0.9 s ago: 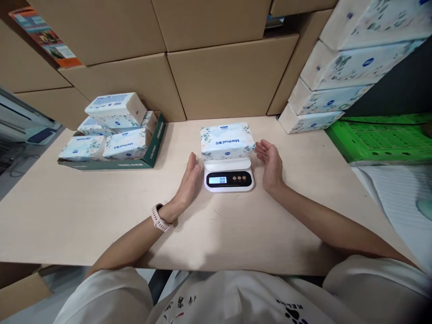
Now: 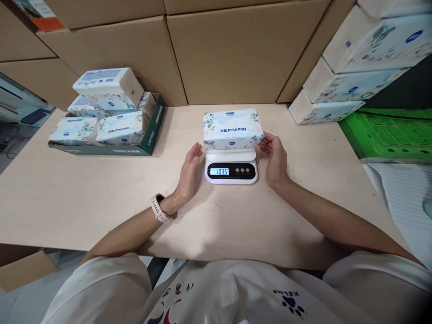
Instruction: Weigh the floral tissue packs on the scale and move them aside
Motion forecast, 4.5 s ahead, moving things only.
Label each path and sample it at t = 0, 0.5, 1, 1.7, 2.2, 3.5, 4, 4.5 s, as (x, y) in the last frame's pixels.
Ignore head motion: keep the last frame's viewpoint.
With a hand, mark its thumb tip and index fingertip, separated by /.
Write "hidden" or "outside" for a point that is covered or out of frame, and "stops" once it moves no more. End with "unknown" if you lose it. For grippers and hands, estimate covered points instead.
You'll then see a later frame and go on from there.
floral tissue pack: (232, 130) (232, 130) (232, 130) (232, 130) (230, 129) (105, 110) stops
floral tissue pack: (397, 7) (397, 7) (397, 7) (397, 7) (397, 7) (397, 7) outside outside
left hand: (194, 155)/(198, 142) (196, 155)/(200, 144) (199, 156)/(201, 147) (201, 158)/(201, 147) (207, 139)/(213, 122) (98, 97)/(41, 74) unknown
right hand: (276, 135)/(258, 134) (275, 135)/(258, 134) (274, 136)/(258, 140) (274, 136)/(257, 142) (259, 145)/(248, 128) (286, 117)/(296, 90) unknown

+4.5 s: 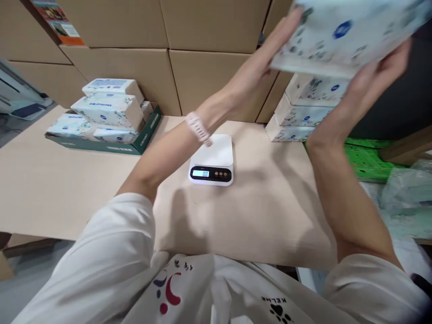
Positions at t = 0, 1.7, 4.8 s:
floral tissue pack: (351, 34) (89, 71) (89, 71)
left hand: (262, 39)/(304, 34) (184, 148)/(194, 141) (193, 16)/(207, 5)
right hand: (294, 104)/(318, 65) (239, 150)/(237, 151) unknown

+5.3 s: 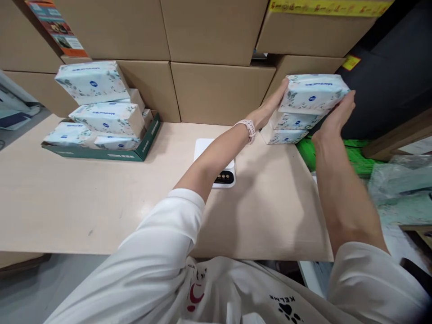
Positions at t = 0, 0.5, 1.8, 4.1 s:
floral tissue pack: (313, 94) (225, 131) (218, 144) (216, 144)
left hand: (285, 77)/(301, 94) (209, 139)/(211, 124) (190, 157)/(189, 147) (200, 156)/(203, 144)
right hand: (355, 90)/(334, 88) (251, 139)/(247, 142) (248, 149)/(241, 153) (236, 151)/(227, 146)

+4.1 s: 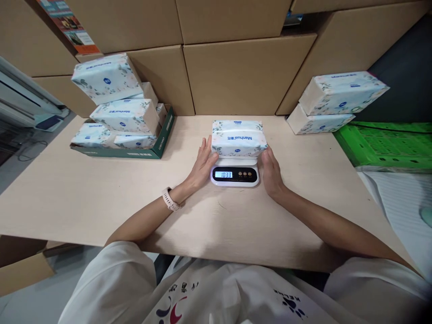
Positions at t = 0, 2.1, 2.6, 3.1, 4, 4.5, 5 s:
floral tissue pack: (238, 139) (111, 91) stops
floral tissue pack: (342, 94) (313, 107) (262, 127) (235, 140) stops
left hand: (220, 153)/(222, 139) (287, 85)/(305, 93) (236, 122)/(239, 119) (200, 148)/(202, 143) (198, 154)/(200, 151) (199, 155)/(202, 153) (201, 157)/(204, 154)
right hand: (264, 147)/(250, 141) (381, 99)/(354, 96) (304, 113)/(276, 115) unknown

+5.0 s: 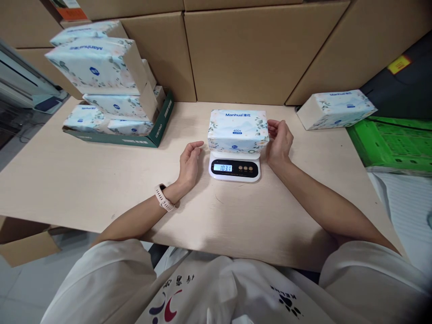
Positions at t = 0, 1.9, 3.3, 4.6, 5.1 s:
floral tissue pack: (238, 131) (232, 128) (50, 8) stops
floral tissue pack: (336, 109) (336, 109) (336, 109) (302, 88) (239, 127)
left hand: (199, 147)/(202, 145) (208, 131)/(214, 119) outside (279, 79)/(284, 85) (209, 128)/(213, 122)

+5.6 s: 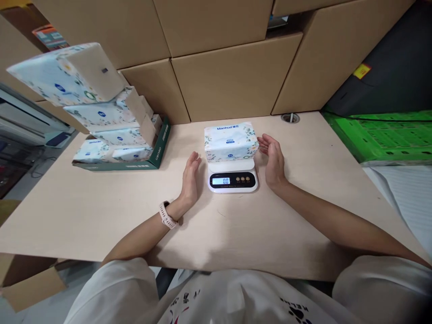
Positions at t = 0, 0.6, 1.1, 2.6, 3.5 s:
right hand: (271, 141)/(259, 135) (269, 143)/(255, 139) (270, 142)/(257, 139) (268, 142)/(253, 143) (266, 143)/(253, 144)

